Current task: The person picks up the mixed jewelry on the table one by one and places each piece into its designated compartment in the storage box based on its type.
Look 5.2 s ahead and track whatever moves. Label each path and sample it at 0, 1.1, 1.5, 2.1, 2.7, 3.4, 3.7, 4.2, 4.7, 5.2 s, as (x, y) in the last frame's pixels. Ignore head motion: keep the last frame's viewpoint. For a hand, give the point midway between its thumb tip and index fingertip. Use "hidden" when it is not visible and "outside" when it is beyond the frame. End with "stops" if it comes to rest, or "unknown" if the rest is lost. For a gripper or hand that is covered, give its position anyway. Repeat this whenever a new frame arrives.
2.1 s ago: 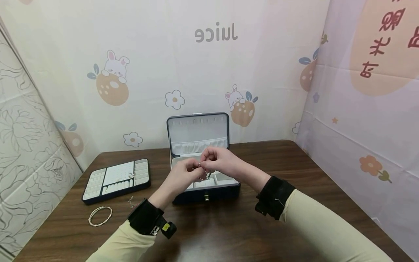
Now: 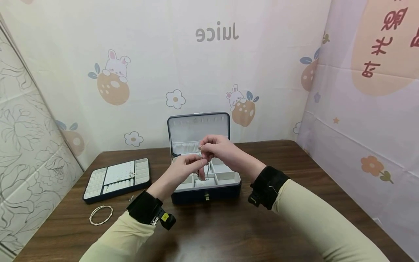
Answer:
twisted silver chain bracelet: (206, 167) (198, 166) (198, 162) (196, 155) (193, 148) (188, 139) stops
left hand: (212, 164) (201, 148) (198, 145) (191, 144) (191, 137) (189, 129) (190, 127) (190, 127) (191, 129) (192, 131)
right hand: (207, 149) (205, 145) (205, 146) (204, 143) (203, 137) (199, 128) (199, 126) (197, 127) (196, 129) (197, 131)

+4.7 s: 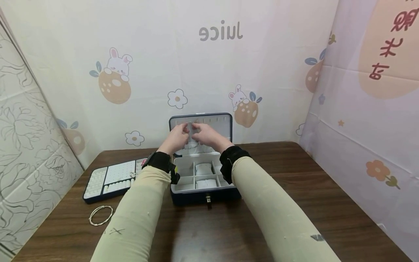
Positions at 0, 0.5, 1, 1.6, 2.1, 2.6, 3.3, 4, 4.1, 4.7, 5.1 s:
left hand: (193, 130) (194, 132) (196, 134) (196, 137) (194, 138) (194, 141) (194, 148) (194, 154) stops
right hand: (198, 130) (199, 132) (200, 133) (203, 141) (204, 142) (206, 141) (208, 141) stops

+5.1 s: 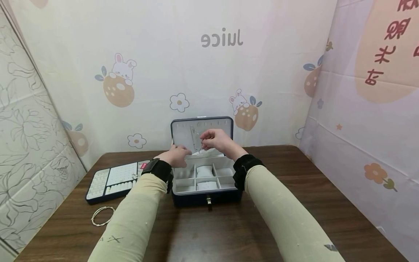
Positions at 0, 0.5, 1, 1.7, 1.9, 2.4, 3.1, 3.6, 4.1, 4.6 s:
left hand: (194, 160) (194, 160) (195, 160) (194, 160) (194, 160) (195, 157) (193, 158) (175, 179) (159, 195) (148, 204)
right hand: (208, 140) (207, 138) (208, 137) (209, 135) (209, 135) (214, 137) (230, 148) (241, 162) (241, 170) (242, 171)

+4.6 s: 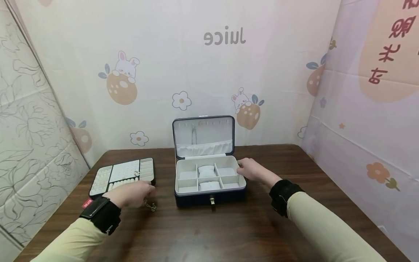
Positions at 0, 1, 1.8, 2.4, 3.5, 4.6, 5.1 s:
thin pendant necklace: (150, 205) (150, 206) (158, 196) (174, 167) (198, 169) stops
left hand: (151, 200) (146, 205) (157, 189) (171, 163) (203, 160) (195, 160) (195, 163)
right hand: (243, 169) (243, 170) (243, 170) (230, 154) (201, 163) (208, 166) (208, 162)

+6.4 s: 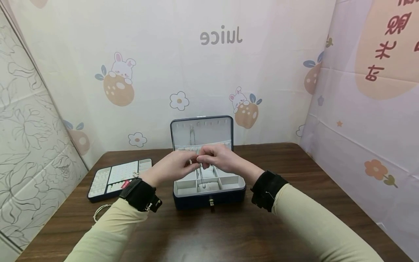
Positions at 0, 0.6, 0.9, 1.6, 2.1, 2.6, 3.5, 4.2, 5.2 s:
thin pendant necklace: (200, 173) (200, 174) (198, 175) (198, 174) (199, 173) (203, 171) (210, 168) (199, 162) (199, 152)
left hand: (205, 167) (205, 166) (204, 167) (205, 163) (195, 163) (184, 161) (189, 148) (204, 145) (200, 139)
right hand: (205, 162) (205, 163) (206, 161) (205, 157) (207, 158) (211, 160) (213, 163) (203, 147) (211, 139)

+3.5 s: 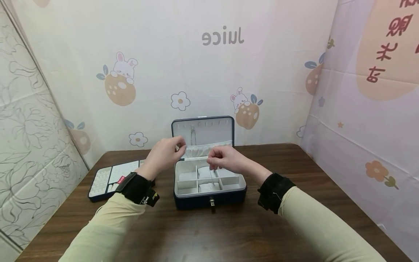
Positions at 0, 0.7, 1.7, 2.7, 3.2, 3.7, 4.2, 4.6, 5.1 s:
thin pendant necklace: (211, 168) (200, 162) (200, 152) (203, 145) (202, 140) (203, 140) (203, 141) (202, 139) (199, 142)
left hand: (190, 148) (205, 145) (201, 139) (199, 132) (200, 126) (200, 126) (198, 129) stops
right hand: (214, 163) (204, 147) (212, 139) (213, 131) (216, 126) (217, 128) (220, 138) (220, 137) (212, 134)

